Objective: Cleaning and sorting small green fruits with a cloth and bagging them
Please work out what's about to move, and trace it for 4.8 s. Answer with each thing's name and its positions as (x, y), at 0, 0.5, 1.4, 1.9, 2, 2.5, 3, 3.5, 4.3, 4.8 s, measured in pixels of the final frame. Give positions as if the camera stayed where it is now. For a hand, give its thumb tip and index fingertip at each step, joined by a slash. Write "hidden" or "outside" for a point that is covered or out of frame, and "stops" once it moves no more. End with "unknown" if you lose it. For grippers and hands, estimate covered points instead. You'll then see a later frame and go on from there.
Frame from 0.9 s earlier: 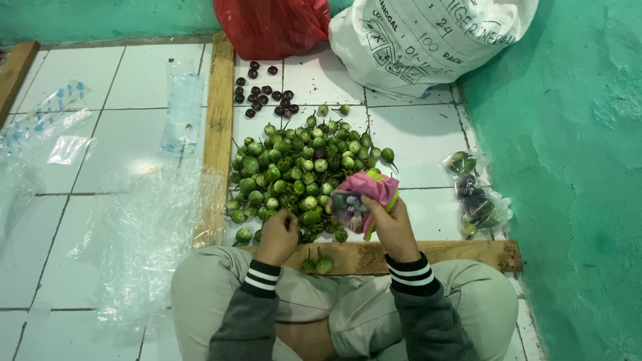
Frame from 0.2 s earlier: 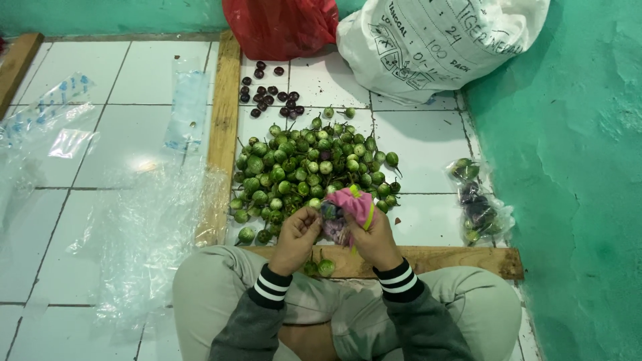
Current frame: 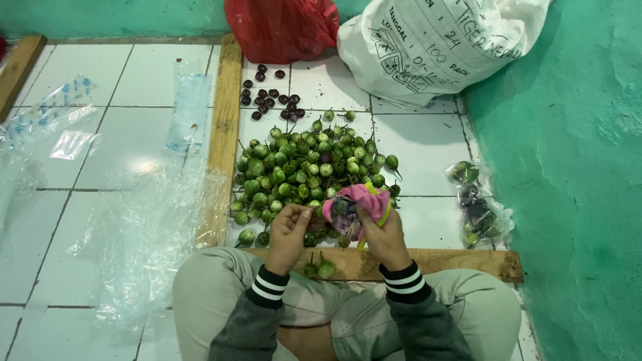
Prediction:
pink cloth with yellow trim: (356, 209) (342, 217) (369, 201) (348, 211) (349, 214) (350, 211) (347, 207) (350, 211) (349, 216) (348, 218)
left hand: (306, 211)/(313, 214) (310, 210)/(317, 213) (308, 210)/(316, 212) (323, 217)/(328, 218) (326, 219)/(331, 220) (330, 217)/(334, 221) (328, 220)/(331, 219) (330, 220)/(337, 214) (334, 223)/(333, 206) (338, 227)/(334, 212)
right hand: (358, 203)/(357, 206) (338, 221)/(333, 210) (354, 212)/(365, 192) (330, 216)/(344, 193) (332, 215)/(339, 195) (342, 210)/(343, 207) (333, 215)/(338, 194) (342, 211)/(343, 206) (345, 211)/(343, 208) (335, 213)/(334, 212)

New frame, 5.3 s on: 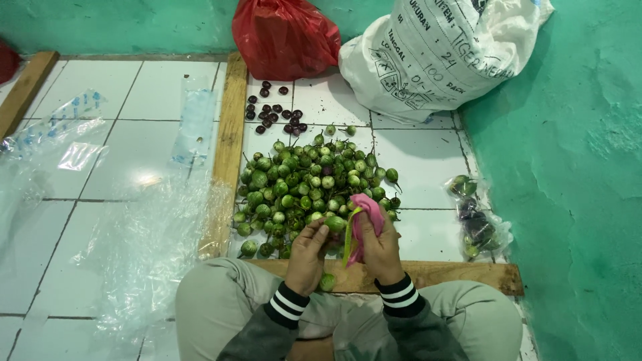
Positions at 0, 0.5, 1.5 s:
pink cloth with yellow trim: (364, 221) (351, 225) (366, 222)
small round green fruit: (335, 224) (329, 227) (339, 241)
left hand: (321, 227)/(329, 225) (319, 224)/(329, 221) (330, 236)/(331, 234)
right hand: (363, 212)/(356, 213) (341, 226)/(341, 222) (362, 219)/(361, 222)

